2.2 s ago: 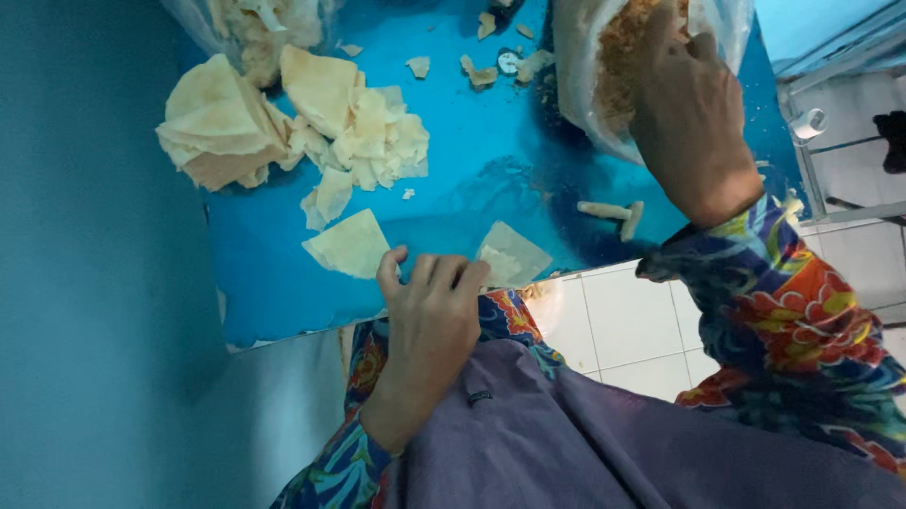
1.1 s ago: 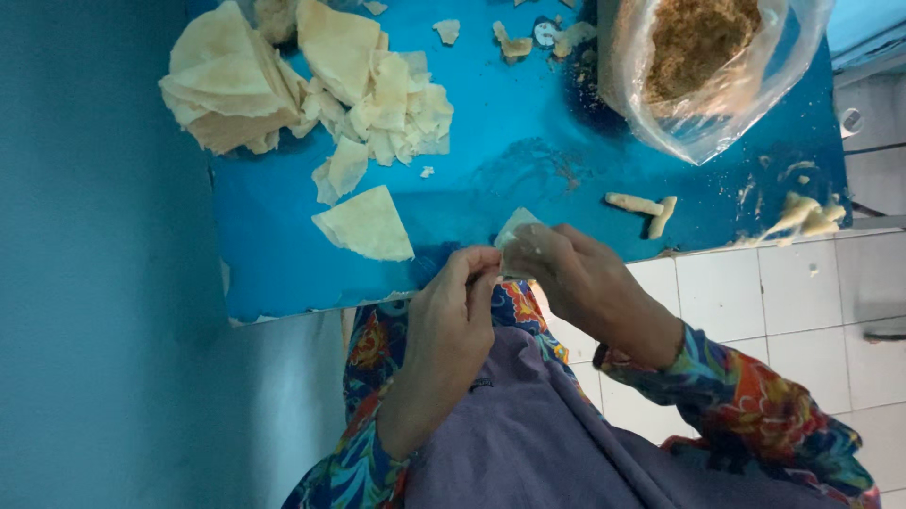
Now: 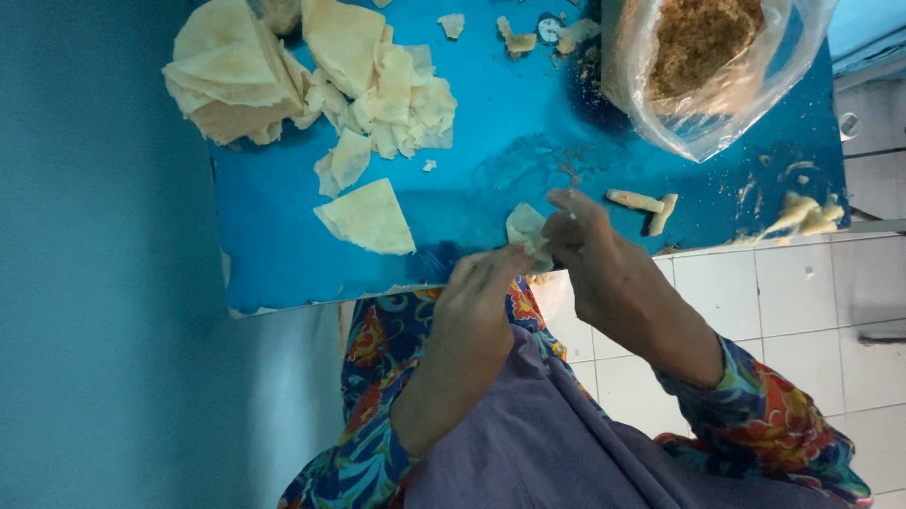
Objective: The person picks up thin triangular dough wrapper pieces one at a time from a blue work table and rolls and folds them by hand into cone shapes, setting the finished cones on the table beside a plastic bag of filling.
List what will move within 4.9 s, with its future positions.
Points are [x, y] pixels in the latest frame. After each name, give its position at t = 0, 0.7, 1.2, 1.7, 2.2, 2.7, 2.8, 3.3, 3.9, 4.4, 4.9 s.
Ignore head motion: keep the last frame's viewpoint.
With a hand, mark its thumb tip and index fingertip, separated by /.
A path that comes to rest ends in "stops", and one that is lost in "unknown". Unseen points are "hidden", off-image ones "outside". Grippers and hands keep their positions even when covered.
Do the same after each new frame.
thin dough wrapper: [528, 235] [523, 228] [523, 230] [521, 226] [523, 229] [526, 219] [529, 223] [520, 210] [576, 213] [631, 216] [631, 216]
thin dough wrapper: [368, 219] [368, 219] [368, 219] [368, 219] [368, 219] [368, 219] [368, 219] [384, 217] [504, 223] [476, 220] [482, 224]
left hand: [499, 293]/[523, 254] [512, 268]/[520, 244] [511, 276]/[521, 245] [513, 229]/[511, 228] [512, 245]/[509, 232] [510, 270]/[508, 225] [516, 275]/[512, 221] [362, 200]/[344, 191] [490, 218]/[478, 202] [456, 225]/[449, 192] [475, 233]/[461, 204]
right hand: [561, 255]/[559, 196] [541, 266]/[537, 221] [543, 263]/[548, 233] [539, 235]/[540, 180] [538, 235]/[534, 185] [566, 261]/[551, 236] [570, 266]/[545, 225] [527, 229]/[536, 162] [539, 236]/[583, 157] [485, 252]/[516, 176] [511, 238]/[538, 176]

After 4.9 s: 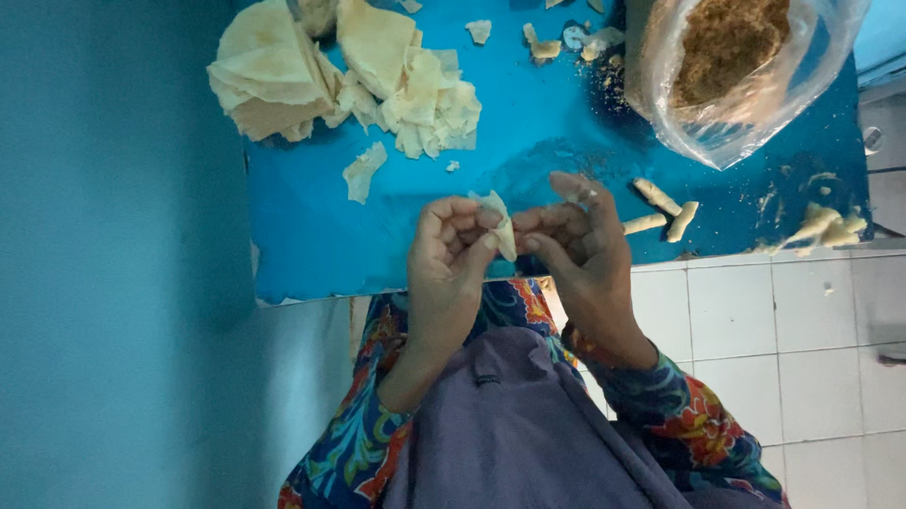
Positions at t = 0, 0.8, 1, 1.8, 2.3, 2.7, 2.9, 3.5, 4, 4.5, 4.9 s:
thin dough wrapper: [500, 226] [507, 225] [509, 232] [542, 210] [509, 225] [519, 216] [520, 226] [647, 201] [578, 214] [568, 220] [582, 209]
thin dough wrapper: hidden hidden hidden hidden hidden hidden hidden [391, 203] [342, 177] stops
left hand: [492, 236]/[479, 206] [504, 236]/[490, 211] [448, 220]/[447, 210] [482, 229]/[484, 198] [486, 233]/[497, 221] [508, 247]/[521, 232] [503, 244]/[512, 232] [389, 201]/[384, 197] [510, 271]/[532, 253] [544, 259]/[558, 232] [596, 253]/[555, 202]
right hand: [527, 241]/[556, 180] [531, 239]/[558, 188] [560, 221]/[574, 177] [569, 208]/[598, 150] [549, 243]/[584, 183] [530, 247]/[574, 193] [542, 234]/[578, 193] [660, 195]/[698, 159] [626, 252]/[572, 201] [604, 242]/[588, 174] [610, 218]/[626, 116]

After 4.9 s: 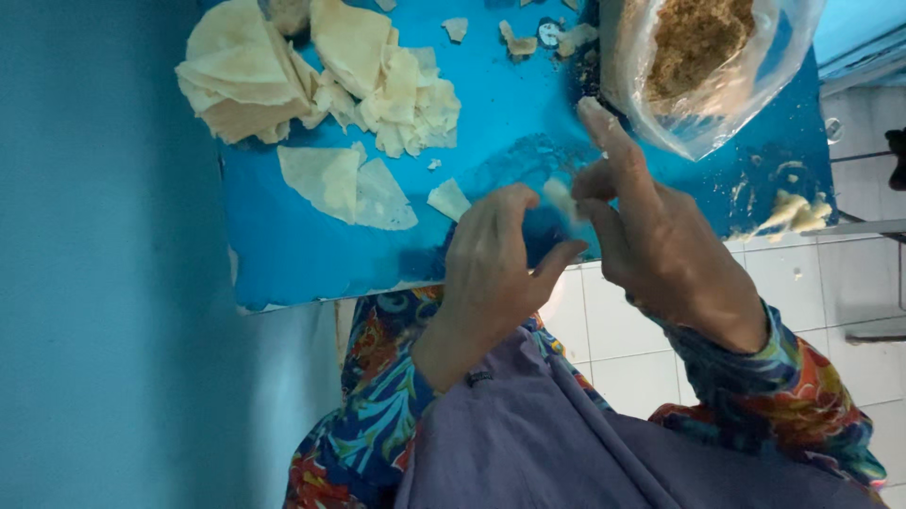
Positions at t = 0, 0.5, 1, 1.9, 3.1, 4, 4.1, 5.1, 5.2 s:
thin dough wrapper: [563, 204] [563, 187] [566, 220] [529, 248] [542, 196] [559, 186] [537, 218] [516, 240] [517, 242]
left hand: [578, 247]/[536, 197] [509, 196]/[517, 182] [560, 229]/[548, 209] [498, 270]/[506, 251] [538, 174]/[526, 176] [523, 195]/[532, 185] [513, 230]/[520, 219] [494, 268]/[501, 248] [495, 267]/[504, 248]
right hand: [591, 211]/[603, 110] [597, 178]/[612, 77] [583, 210]/[609, 105] [571, 233]/[520, 200] [530, 191]/[566, 78] [569, 189]/[594, 104] [567, 220]/[556, 140] [549, 224]/[502, 204] [545, 238]/[499, 211]

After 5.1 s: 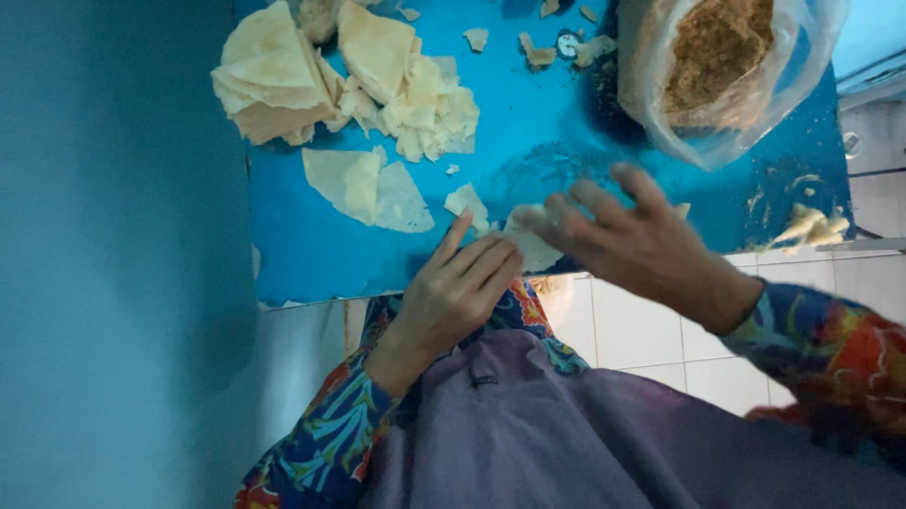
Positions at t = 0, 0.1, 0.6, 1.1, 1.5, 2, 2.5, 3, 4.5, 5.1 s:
thin dough wrapper: [529, 246] [530, 248] [529, 243] [529, 243] [529, 243] [523, 239] [529, 242] [528, 240] [518, 226] [519, 234]
left hand: [506, 274]/[514, 254] [507, 272]/[516, 254] [491, 276]/[507, 259] [490, 276]/[504, 265] [498, 276]/[504, 266] [503, 274]/[506, 261] [500, 268]/[505, 256] [510, 282]/[518, 263] [509, 249]/[513, 242] [505, 234]/[507, 235]
right hand: [562, 231]/[516, 210] [558, 245]/[513, 217] [693, 173]/[660, 137] [668, 67]/[696, 24] [712, 67]/outside [543, 259]/[533, 240] [573, 244]/[568, 208] [563, 254]/[560, 200] [533, 247]/[524, 190] [535, 238]/[528, 185]

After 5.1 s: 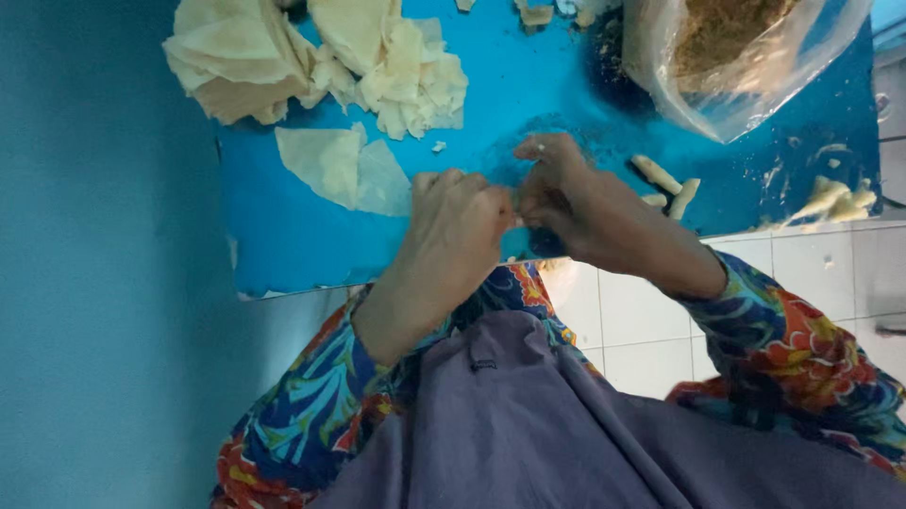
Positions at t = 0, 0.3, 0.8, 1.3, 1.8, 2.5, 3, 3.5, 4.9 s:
thin dough wrapper: [517, 213] [514, 201] [512, 203] [514, 182] [588, 198] hidden hidden hidden hidden
thin dough wrapper: [321, 161] [321, 161] [321, 161] [321, 161] [321, 161] [321, 161] [321, 161] [322, 155] [576, 207]
small torn dough scrap: [457, 192] [457, 192] [457, 192] [457, 192] [457, 192] [530, 210] [526, 211] [321, 118] [321, 118]
left hand: [503, 212]/[506, 214] [502, 229]/[504, 214] [500, 236]/[503, 221] [513, 207]/[478, 139] [453, 201]/[438, 180] [511, 208]/[514, 206] [499, 208]/[497, 195] [347, 162]/[326, 151] [505, 200]/[516, 188]
right hand: [534, 217]/[527, 160] [542, 228]/[532, 187] [552, 222]/[532, 197] [554, 227]/[527, 142] [614, 212]/[636, 146] [549, 211]/[578, 136] [547, 204]/[570, 118] [567, 206]/[586, 139] [596, 200]/[630, 120]

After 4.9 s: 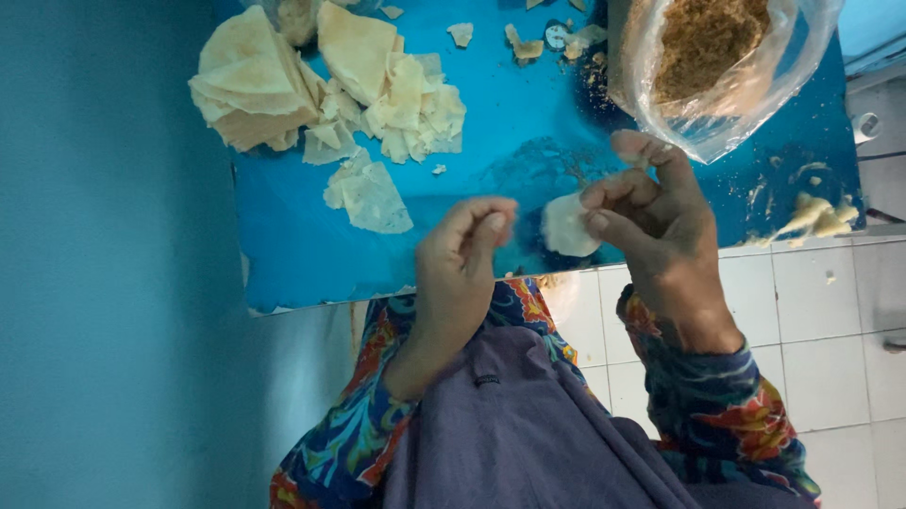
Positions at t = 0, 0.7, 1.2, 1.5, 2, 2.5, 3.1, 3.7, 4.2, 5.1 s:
thin dough wrapper: [571, 225] [536, 231] [534, 228] [536, 225] [533, 224] [533, 224] [528, 225] [538, 222] [535, 216] [533, 206]
left hand: [503, 218]/[514, 207] [528, 244]/[515, 209] [523, 282]/[525, 247] [523, 282]/[524, 250] [505, 242]/[501, 235] [492, 251]/[500, 238] [506, 249]/[503, 243] [499, 260]/[517, 234] [515, 263]/[526, 238] [514, 241]/[518, 230]
right hand: [590, 218]/[619, 142] [571, 235]/[592, 151] [563, 237]/[503, 208] [566, 214]/[521, 172] [722, 71]/[718, 50] [670, 43]/outside [538, 239]/[529, 217] [586, 232]/[580, 182] [568, 243]/[555, 189] [549, 227]/[546, 182]

